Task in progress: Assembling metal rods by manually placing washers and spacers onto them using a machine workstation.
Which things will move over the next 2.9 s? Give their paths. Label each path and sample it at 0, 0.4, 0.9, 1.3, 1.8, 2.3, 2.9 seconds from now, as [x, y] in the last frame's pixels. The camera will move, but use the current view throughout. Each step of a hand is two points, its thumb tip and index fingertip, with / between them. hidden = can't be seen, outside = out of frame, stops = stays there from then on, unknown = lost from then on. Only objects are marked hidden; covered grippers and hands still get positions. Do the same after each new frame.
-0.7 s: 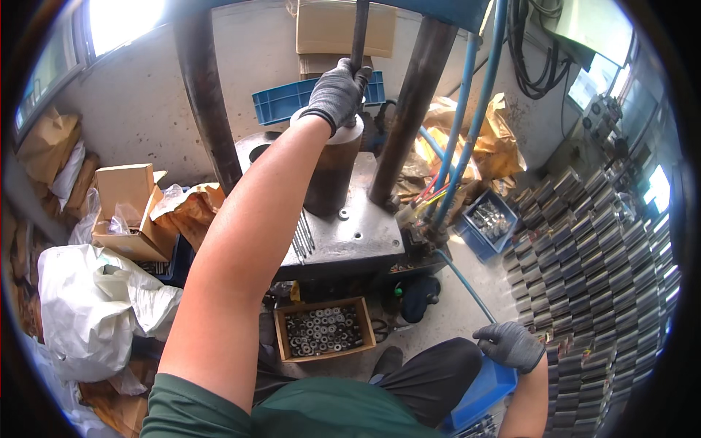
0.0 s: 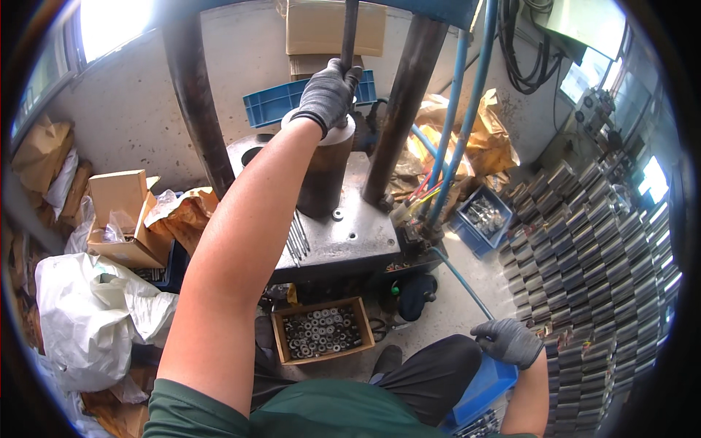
press lever with ball knob: [466, 286] [479, 258] [465, 217] [469, 237] [477, 272] stops
metal rod with cylindrical rotor and spacers: [343, 109] [332, 109] [314, 109] [335, 187] [312, 296] [311, 310] [363, 309]
dark metal pressing tube: [349, 42] [337, 43] [306, 42] [267, 124] [312, 253] [312, 250] [338, 265]
left hand: [359, 69]/[348, 75] [355, 70]/[342, 71] [319, 67]/[317, 74] [310, 152]/[322, 152] [315, 268]/[317, 278] [317, 275]/[320, 290] [335, 311]/[353, 294]
right hand: [481, 340]/[477, 328] [524, 239]/[528, 228] [497, 156]/[498, 156] [514, 196]/[517, 179] [437, 300]/[448, 287] [351, 300]/[344, 300] [383, 292]/[358, 305]

